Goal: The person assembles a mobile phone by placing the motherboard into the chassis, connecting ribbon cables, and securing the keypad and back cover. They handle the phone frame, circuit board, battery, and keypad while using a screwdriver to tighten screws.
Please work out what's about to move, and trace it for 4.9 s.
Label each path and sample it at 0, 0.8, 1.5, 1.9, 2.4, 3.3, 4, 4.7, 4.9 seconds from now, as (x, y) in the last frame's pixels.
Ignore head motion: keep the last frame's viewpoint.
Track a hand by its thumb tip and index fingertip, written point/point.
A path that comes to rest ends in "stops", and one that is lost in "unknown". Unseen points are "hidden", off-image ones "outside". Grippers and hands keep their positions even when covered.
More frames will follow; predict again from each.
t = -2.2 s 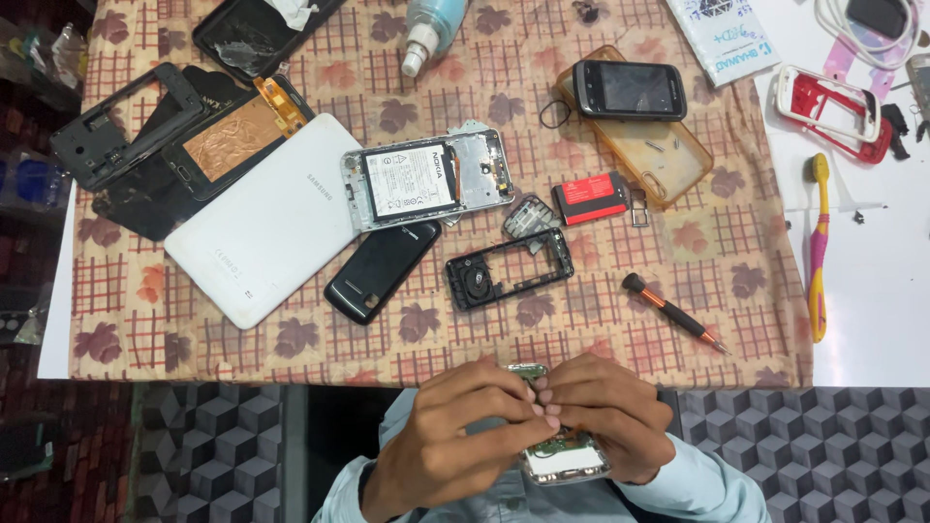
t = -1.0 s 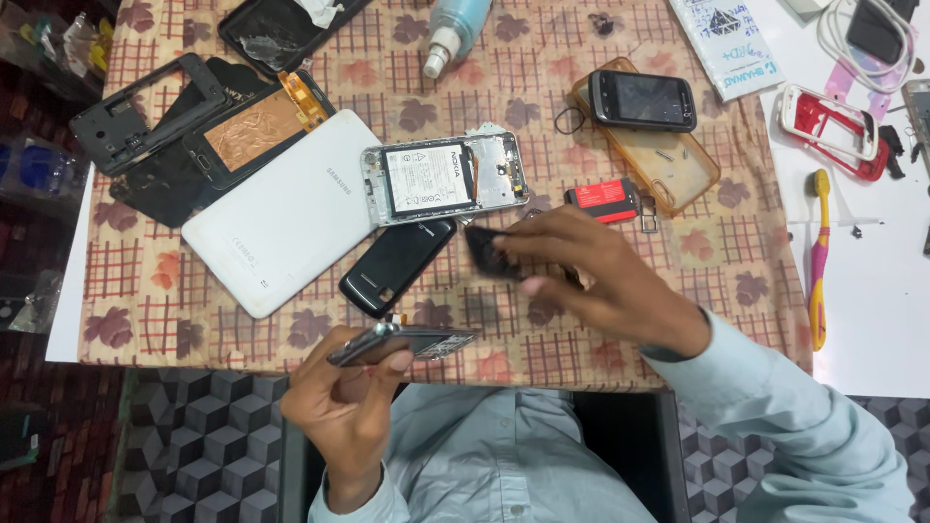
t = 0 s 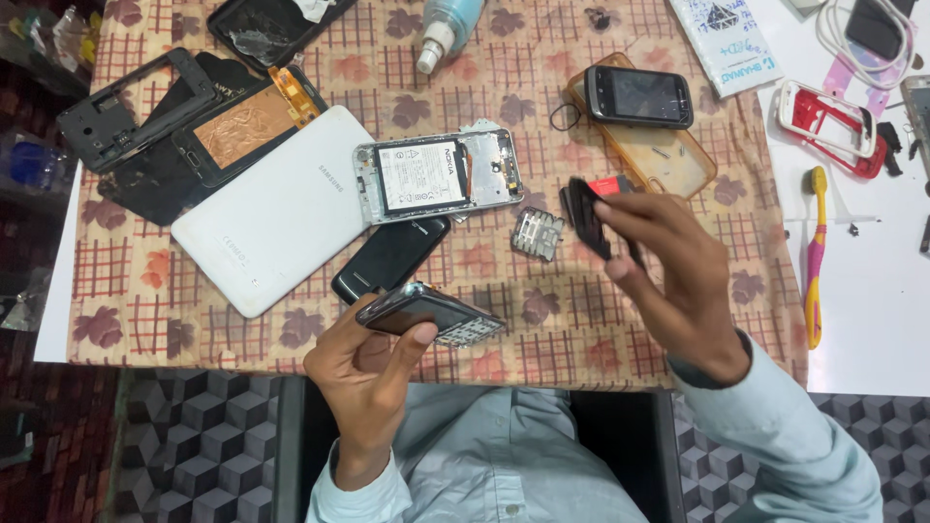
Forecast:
silver phone chassis with screen and green circuit board: (430, 315) (401, 316) (541, 320) (572, 334) (651, 285) (695, 284) (676, 286) (666, 290) (664, 292)
black phone housing frame: (599, 225) (537, 311) (509, 298) (509, 298) (536, 311) (519, 319) (450, 352) (428, 330) (427, 330)
small black speaker module: (543, 240) (503, 311) (500, 310) (498, 309) (502, 312) (491, 325) (427, 326) (418, 295) (415, 296)
left hand: (428, 326)/(418, 308) (394, 327)/(380, 308) (543, 342)/(533, 329) (584, 372)/(569, 344) (501, 357)/(492, 289) (499, 364)/(484, 289) (377, 345)/(433, 277) (368, 261)/(450, 252) (366, 260)/(447, 250)
right hand: (601, 268)/(600, 215) (528, 350)/(525, 306) (537, 358)/(556, 302) (573, 350)/(575, 310) (654, 288)/(639, 268) (701, 277)/(680, 262) (683, 279)/(662, 272) (673, 285)/(654, 281) (671, 285)/(654, 283)

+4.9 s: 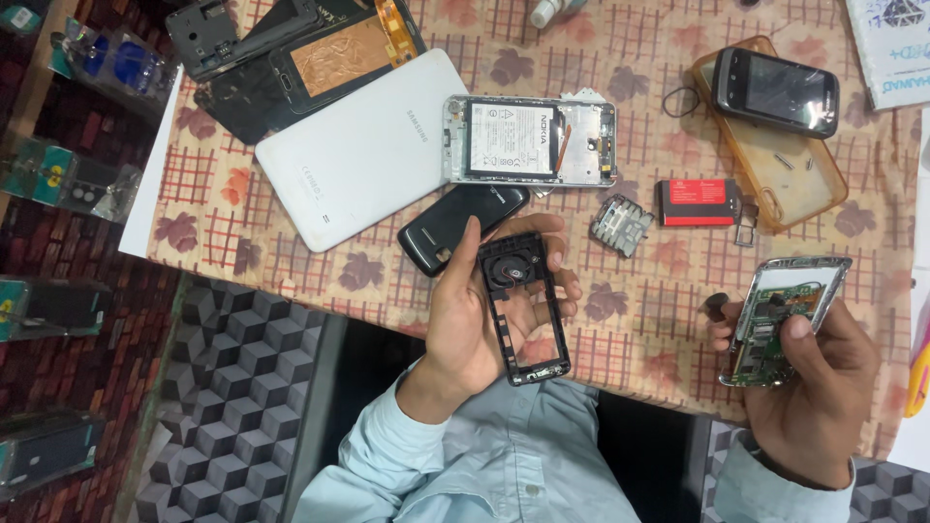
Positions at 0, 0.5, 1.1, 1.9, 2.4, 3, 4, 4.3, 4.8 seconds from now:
silver phone chassis with screen and green circuit board: (783, 321) (779, 320) (796, 329) (653, 315) (631, 322) (642, 352) (565, 331) (579, 323) (625, 358)
black phone housing frame: (525, 308) (520, 300) (593, 292) (653, 275) (668, 285) (690, 299) stops
phone keypad: (620, 224) (620, 224) (620, 224) (620, 224) (620, 224) (620, 224) (620, 224) (655, 241) (755, 333)
small black speaker module: (511, 267) (505, 262) (545, 275) hidden hidden hidden hidden hidden (611, 302)
left hand: (466, 219)/(555, 226) (457, 220)/(539, 227) (507, 278)/(555, 247) (576, 335)/(598, 262) (591, 360)/(612, 279) (622, 394)/(626, 297) (509, 331)/(533, 323) (522, 341)/(544, 316) (579, 372)/(597, 353)
right hand: (795, 315)/(772, 308) (792, 316)/(768, 308) (811, 326)/(784, 300) (656, 339)/(635, 300) (635, 340)/(615, 300) (664, 363)/(659, 333) (663, 271)/(671, 219) (663, 275)/(675, 207) (792, 346)/(778, 326)

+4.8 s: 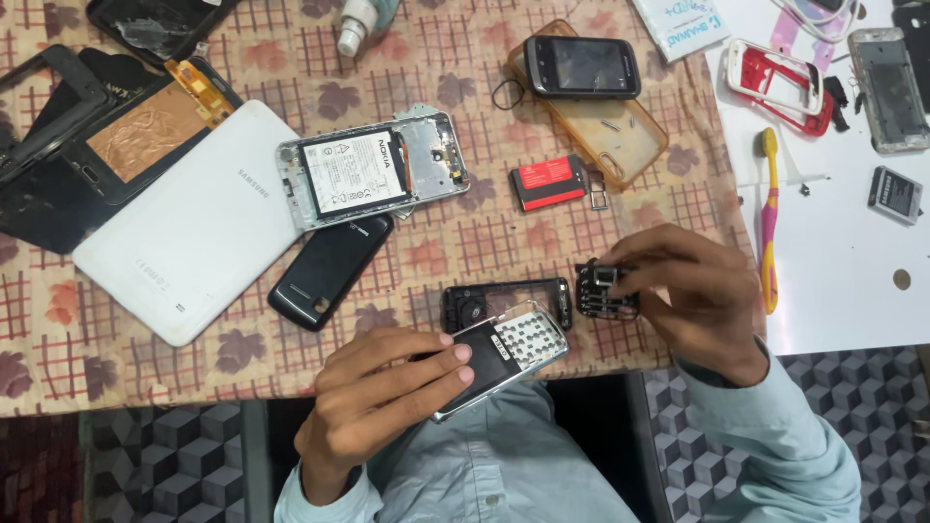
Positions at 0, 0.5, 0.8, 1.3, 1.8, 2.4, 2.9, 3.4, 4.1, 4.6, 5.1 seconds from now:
silver phone chassis with screen and green circuit board: (491, 359) (492, 342) (489, 340) (495, 342) (517, 331) (512, 316) (507, 318) (507, 316) (502, 317) (487, 302) (493, 279)
phone keypad: (606, 289) (604, 269) (595, 243) (655, 220) (645, 222) stops
left hand: (455, 387)/(463, 364) (456, 372)/(465, 349) (452, 372)/(461, 349) (461, 377)/(470, 351) (471, 358)/(490, 327) (490, 378)/(480, 288) (467, 364)/(477, 294) (474, 368)/(475, 292) (469, 376)/(461, 294) (447, 333)/(464, 284) (458, 288)/(463, 257)
right hand: (634, 293)/(615, 282) (625, 279)/(613, 256) (607, 248)/(600, 218) (659, 218)/(666, 181) (541, 338)/(538, 301) (548, 319)/(530, 304) (548, 334)/(524, 311) (536, 359)/(519, 314) (517, 353)/(507, 308) (528, 314)/(493, 287) (514, 292)/(498, 255)

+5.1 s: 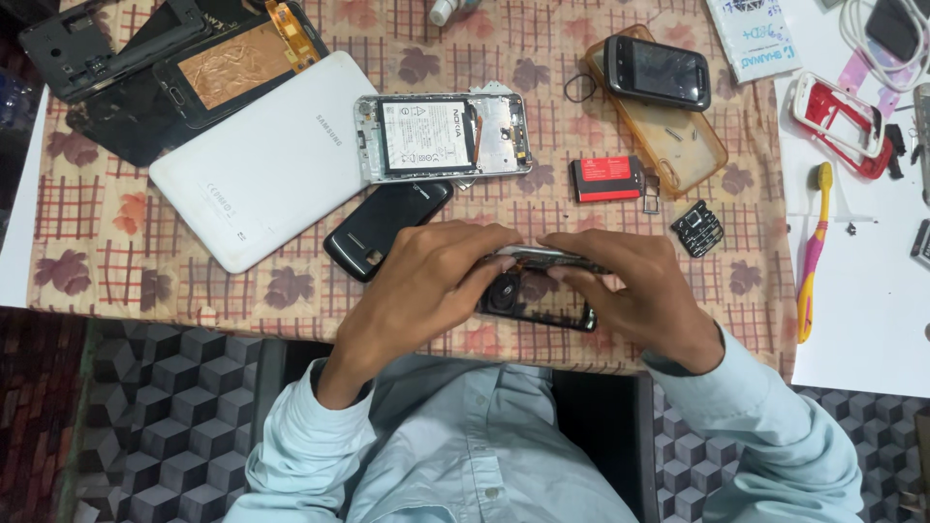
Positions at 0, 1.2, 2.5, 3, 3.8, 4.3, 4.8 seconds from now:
silver phone chassis with screen and green circuit board: (541, 259) (546, 287) (516, 280) (547, 297) (563, 289) (557, 291) (553, 290)
black phone housing frame: (538, 298) (538, 298) (654, 289) (591, 283) (573, 281) (558, 285) (558, 284)
small black speaker module: (503, 291) hidden (639, 267) (561, 266) (530, 271) (521, 278) (520, 277)
left hand: (509, 261)/(518, 231) (521, 294)/(536, 263) (492, 274)/(491, 245) (513, 284)/(519, 255) (519, 309)/(533, 244) (512, 316)/(518, 258) (513, 320)/(516, 262)
right hand: (556, 277)/(548, 237) (584, 301)/(581, 278) (719, 291)/(664, 293) (639, 267)/(603, 277) (570, 336)/(582, 255) (567, 332)/(567, 265) (562, 327)/(562, 266)

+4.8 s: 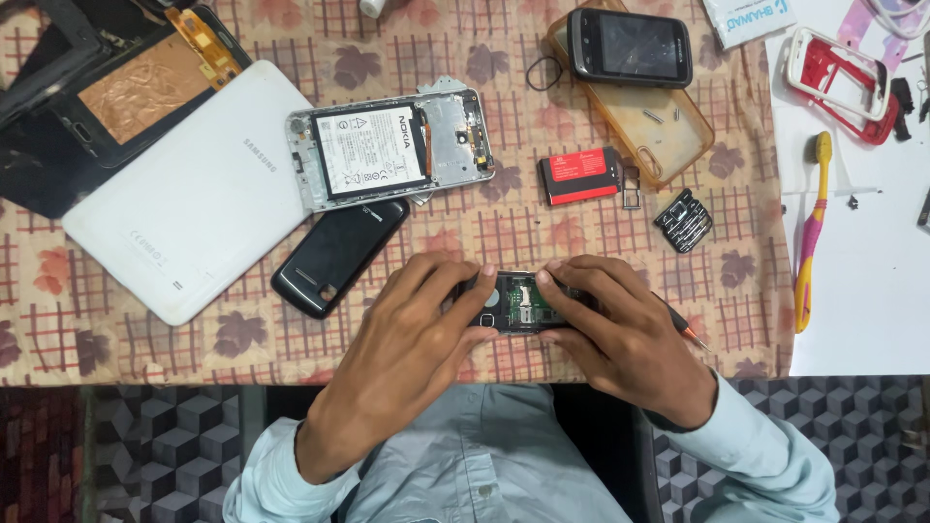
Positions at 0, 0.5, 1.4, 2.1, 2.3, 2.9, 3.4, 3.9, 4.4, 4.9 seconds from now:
black phone housing frame: (533, 301) (520, 303) (520, 303) (513, 303) (512, 302) (517, 304) (512, 302) (519, 305) stops
left hand: (489, 340)/(487, 277) (469, 348)/(469, 263) (473, 350)/(479, 287) (474, 349)/(482, 295) (469, 349)/(485, 296) (479, 366)/(476, 303) (452, 352)/(477, 294) (468, 359)/(480, 300) (478, 358)/(490, 300) (481, 368)/(477, 278)
right hand: (544, 337)/(539, 275) (545, 343)/(546, 280) (552, 342)/(540, 307) (547, 333)/(576, 340) (547, 331)/(553, 321) (546, 345)/(552, 301) (565, 351)/(566, 287) (576, 343)/(574, 279) (583, 344)/(587, 278) (574, 356)/(575, 282)

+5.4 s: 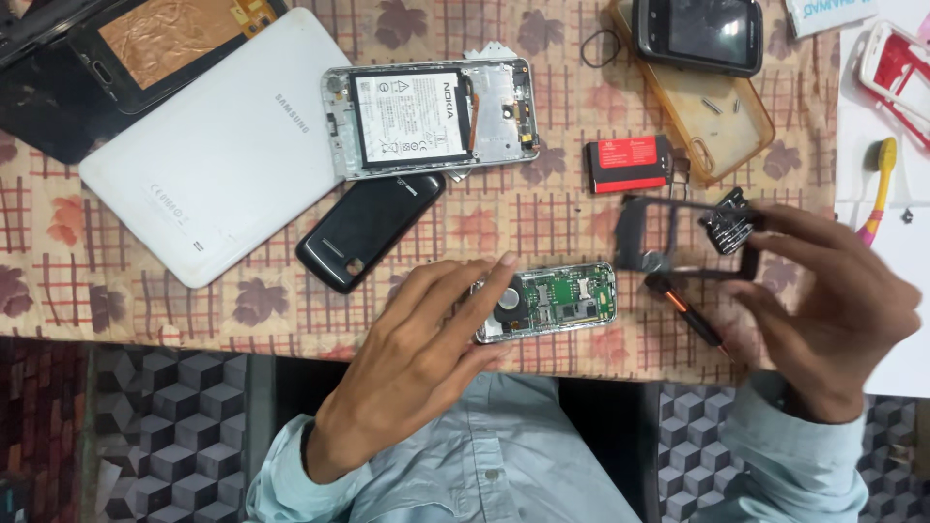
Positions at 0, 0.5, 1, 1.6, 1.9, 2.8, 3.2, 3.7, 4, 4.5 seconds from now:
black phone housing frame: (687, 238) (787, 252) (771, 244) (800, 261) (788, 279) (730, 266) stops
small black speaker module: (507, 301) (508, 301) (516, 303) (491, 305) (500, 328) (428, 276) (424, 268) stops
left hand: (500, 360)/(505, 259) (502, 352)/(503, 274) (508, 345)/(516, 279) (500, 345)/(547, 288) (485, 348)/(513, 307) (453, 303)/(454, 259) (494, 352)/(494, 280) (485, 348)/(492, 278) (485, 345)/(492, 277) (484, 344)/(498, 283)
right hand: (713, 282)/(755, 236) (822, 287)/(865, 256) (792, 285)/(843, 240) (803, 307)/(876, 287) (783, 320)/(858, 297) (755, 310)/(794, 258) (566, 348)/(549, 286) (567, 345)/(550, 286) (572, 335)/(561, 277) (576, 335)/(561, 278)

